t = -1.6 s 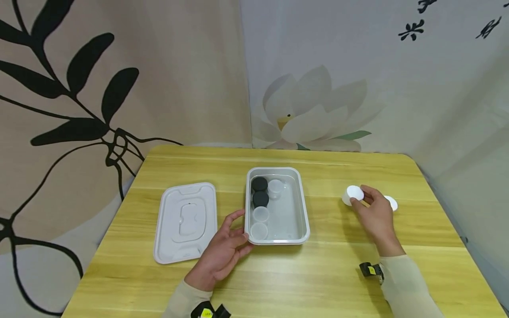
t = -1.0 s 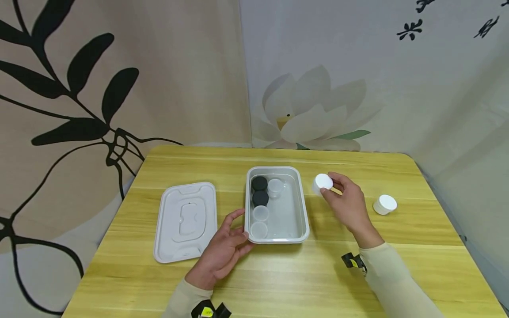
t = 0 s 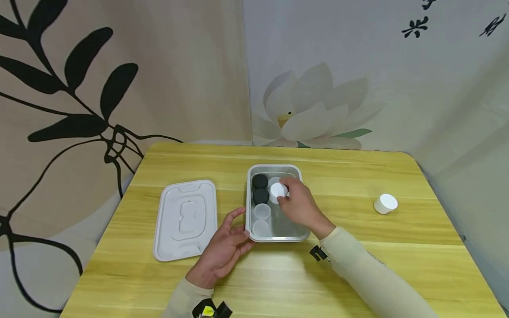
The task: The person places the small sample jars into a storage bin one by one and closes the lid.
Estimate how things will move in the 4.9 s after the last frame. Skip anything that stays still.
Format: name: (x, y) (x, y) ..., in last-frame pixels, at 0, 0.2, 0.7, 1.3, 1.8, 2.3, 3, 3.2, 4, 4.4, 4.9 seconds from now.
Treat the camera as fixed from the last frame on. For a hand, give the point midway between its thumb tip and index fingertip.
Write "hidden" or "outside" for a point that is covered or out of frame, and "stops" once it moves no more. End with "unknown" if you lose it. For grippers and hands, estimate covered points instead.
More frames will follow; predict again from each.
small white jar: (386, 203) (386, 203) (386, 203) (386, 203) (386, 203) (386, 203) (386, 203) (388, 204) (352, 194) (319, 189) (288, 201)
right hand: (274, 193) (275, 192) (274, 198) (276, 191) (297, 177) (358, 180) (393, 200) (386, 202) (348, 190) (314, 187) (283, 198)

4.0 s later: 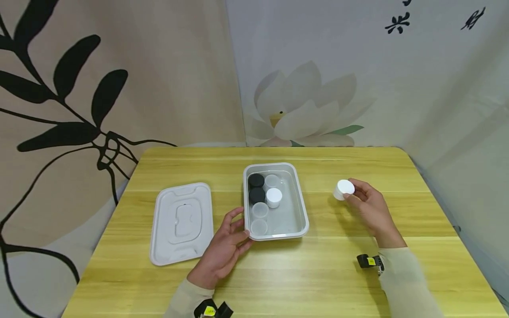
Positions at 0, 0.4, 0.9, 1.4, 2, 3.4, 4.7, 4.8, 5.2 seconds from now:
small white jar: (344, 189) (311, 186) (281, 199) (275, 204) (273, 208) (273, 212) stops
left hand: (242, 219) (242, 219) (242, 220) (241, 220) (242, 220) (235, 221) (136, 245) (137, 246) (141, 247)
right hand: (342, 187) (308, 184) (277, 197) (272, 202) (271, 207) (266, 199) (208, 242) (206, 239) (200, 242)

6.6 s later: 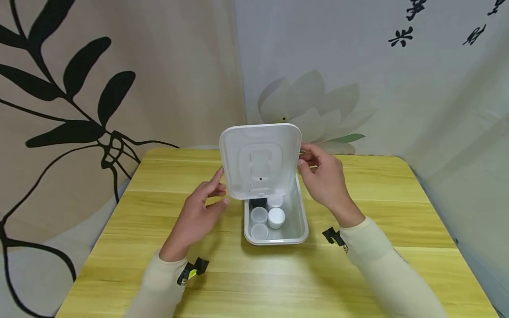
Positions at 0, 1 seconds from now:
white plastic bin lid: (261, 163) (277, 190)
left hand: (220, 183) (240, 200)
right hand: (292, 154) (308, 195)

